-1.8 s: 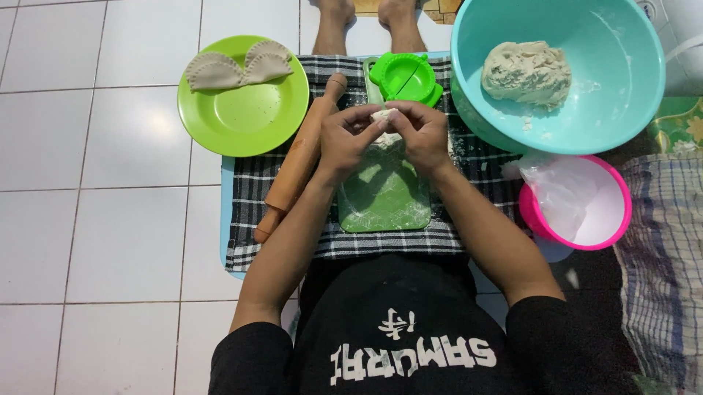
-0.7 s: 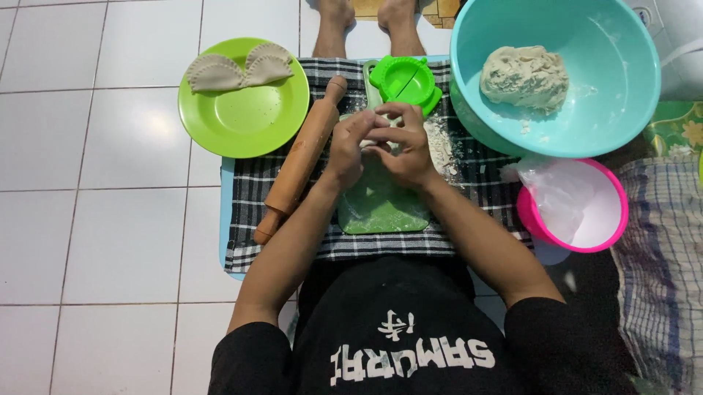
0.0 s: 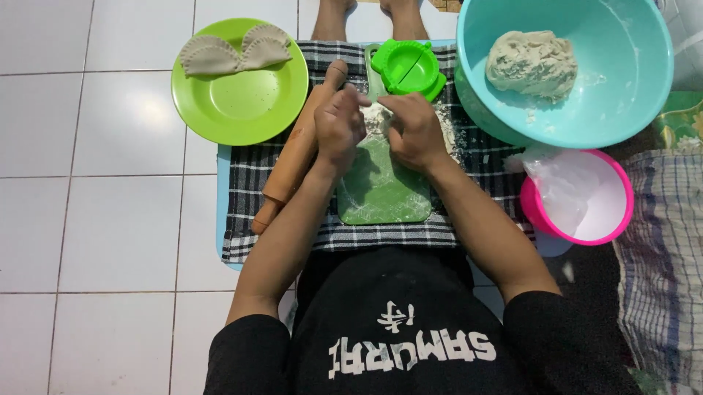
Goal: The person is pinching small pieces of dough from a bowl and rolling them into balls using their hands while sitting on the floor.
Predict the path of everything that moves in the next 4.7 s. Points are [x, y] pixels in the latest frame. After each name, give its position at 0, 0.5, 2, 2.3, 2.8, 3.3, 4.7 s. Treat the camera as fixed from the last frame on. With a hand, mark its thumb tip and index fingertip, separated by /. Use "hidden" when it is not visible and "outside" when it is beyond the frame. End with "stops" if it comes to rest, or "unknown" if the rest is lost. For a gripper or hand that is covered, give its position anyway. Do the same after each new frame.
small white dough ball: [364, 117] [357, 114] [375, 109] [381, 117] [373, 110] hidden [444, 77]
left hand: [347, 90]/[367, 103] [347, 84]/[362, 95] [385, 105]/[390, 114] [399, 117]/[392, 105] [379, 107]/[385, 101] [452, 55]/[459, 89] [431, 19]/[458, 34]
right hand: [392, 120]/[374, 98] [387, 120]/[375, 99] [366, 130]/[375, 100] [378, 117]/[382, 107] [369, 123]/[379, 103] [540, 71]/[535, 53] [451, 50]/[455, 56]

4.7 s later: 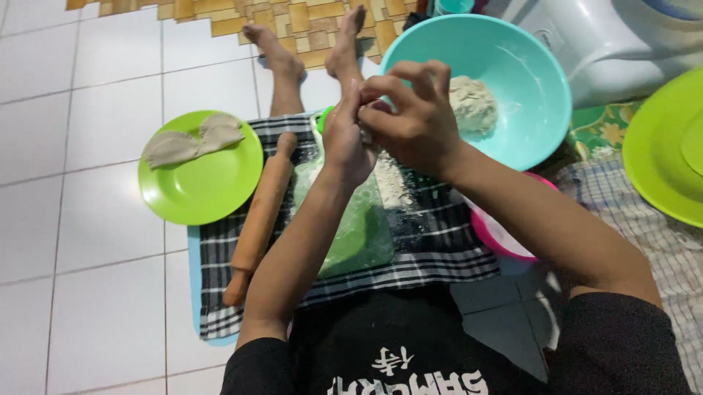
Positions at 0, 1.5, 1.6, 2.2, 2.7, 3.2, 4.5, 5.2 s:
small white dough ball: [366, 129] [321, 173] [327, 179] [333, 167] [335, 170] [330, 178] stops
left hand: [346, 84]/[372, 91] [337, 176]/[321, 140] [341, 181]/[328, 139] [328, 175]/[328, 169] [311, 172]/[322, 160] [330, 176]/[330, 168] [323, 171]/[326, 165] [321, 170]/[323, 162]
right hand: [363, 109]/[366, 114] [316, 191]/[313, 157] [319, 185]/[317, 158] [344, 156]/[338, 156] [329, 172]/[327, 152] [317, 184]/[318, 160] [319, 184]/[319, 170] [319, 183]/[322, 166]

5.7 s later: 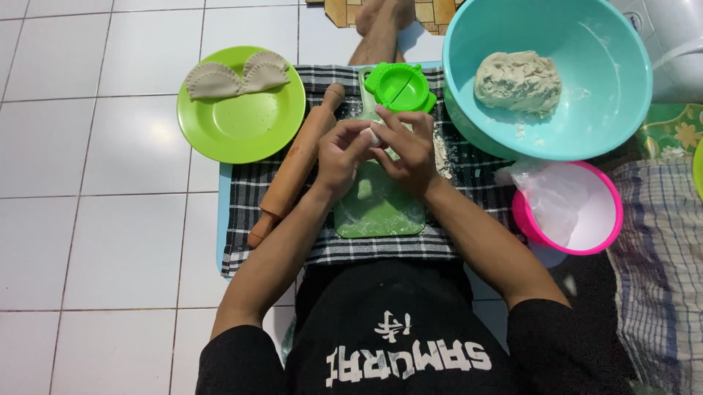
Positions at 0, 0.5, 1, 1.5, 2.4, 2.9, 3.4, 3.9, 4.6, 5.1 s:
left hand: [371, 131]/[371, 124] [379, 139]/[372, 123] [377, 136]/[381, 134] [384, 147]/[384, 143] [377, 138]/[374, 130] [372, 131]/[374, 126] [364, 126]/[364, 122] [378, 134]/[373, 122] [378, 134]/[373, 123] [373, 127]/[369, 125]
right hand: [366, 144]/[371, 125] [366, 140]/[372, 127] [362, 144]/[369, 126] [364, 148]/[366, 130] [379, 135]/[375, 130] [378, 135]/[378, 134] [381, 132]/[378, 126] [385, 135]/[383, 116] [393, 125]/[390, 118] [384, 131]/[393, 120]

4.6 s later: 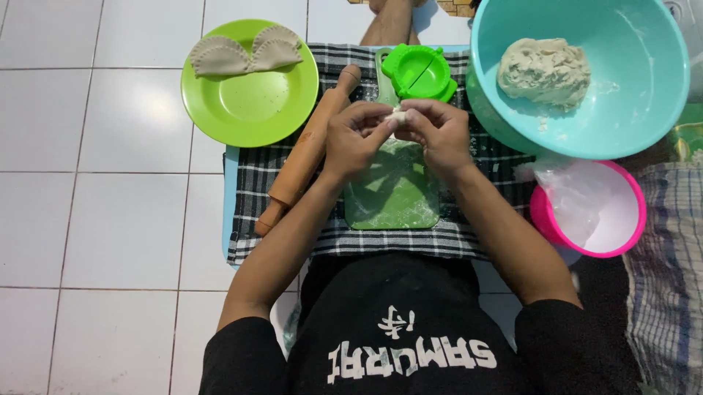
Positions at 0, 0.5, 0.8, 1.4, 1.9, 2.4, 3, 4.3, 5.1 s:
small white dough ball: [398, 118] [395, 115] [382, 115] [371, 115] [358, 129] [360, 122] hidden [354, 114] [367, 115]
left hand: [395, 121]/[390, 109] [390, 113]/[386, 111] [377, 111]/[387, 109] [379, 123]/[379, 103] [391, 125]/[378, 115] [390, 113]/[381, 108] [360, 117]/[372, 111] [365, 100]/[374, 109] [367, 99]/[372, 110]
right hand: [410, 112]/[407, 104] [400, 118]/[410, 106] [375, 133]/[382, 123] [406, 105]/[408, 117] [422, 101]/[428, 114] [406, 125]/[411, 105] [396, 134]/[406, 134] [409, 109]/[408, 105] [397, 121]/[395, 121]

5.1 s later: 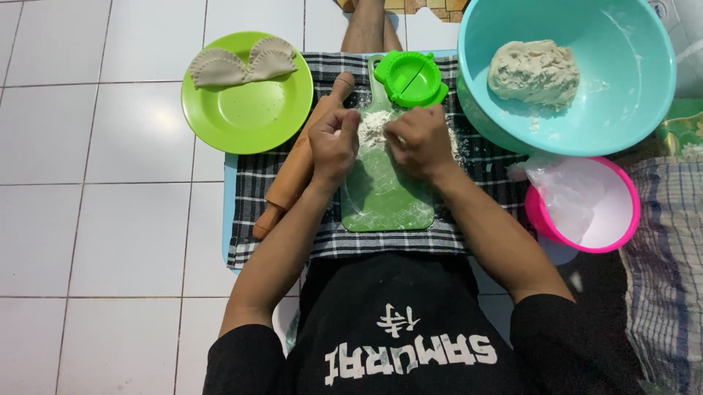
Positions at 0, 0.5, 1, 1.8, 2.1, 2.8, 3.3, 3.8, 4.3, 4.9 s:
small white dough ball: [357, 126] [365, 126] [370, 129] [379, 133] [373, 132] [373, 132] [375, 126] [381, 124] stops
left hand: [356, 111]/[362, 121] [358, 140]/[398, 132] [382, 133]/[380, 135] [376, 132]/[375, 122] [373, 130]/[379, 122] [383, 134]/[374, 120] [377, 127]/[376, 113] [376, 125]/[379, 118] [375, 124]/[382, 123] [371, 125]/[383, 110]
right hand: [387, 131]/[385, 131] [367, 143]/[364, 115] [401, 121]/[408, 145] [368, 138]/[382, 122] [367, 135]/[374, 119] [373, 133]/[374, 121] [373, 136]/[377, 118] [365, 140]/[380, 115] [370, 135]/[376, 117] [379, 136]/[382, 111]

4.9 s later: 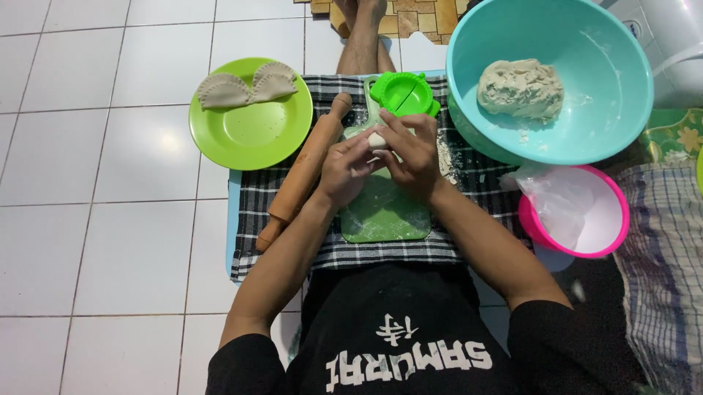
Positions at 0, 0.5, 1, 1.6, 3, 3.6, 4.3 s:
small white dough ball: [377, 140] [373, 146] hidden hidden hidden [369, 160] [372, 157]
left hand: [367, 140]/[377, 126] [374, 147]/[376, 141] [367, 143]/[371, 141] [366, 141]/[369, 149] [350, 133]/[365, 140] [365, 137]/[371, 127] [371, 142]/[371, 148]
right hand: [374, 150]/[376, 126] [366, 150]/[369, 131] [422, 116]/[410, 140] [405, 132]/[405, 161] [378, 147]/[375, 144] [386, 135]/[384, 138] [391, 131]/[403, 148]

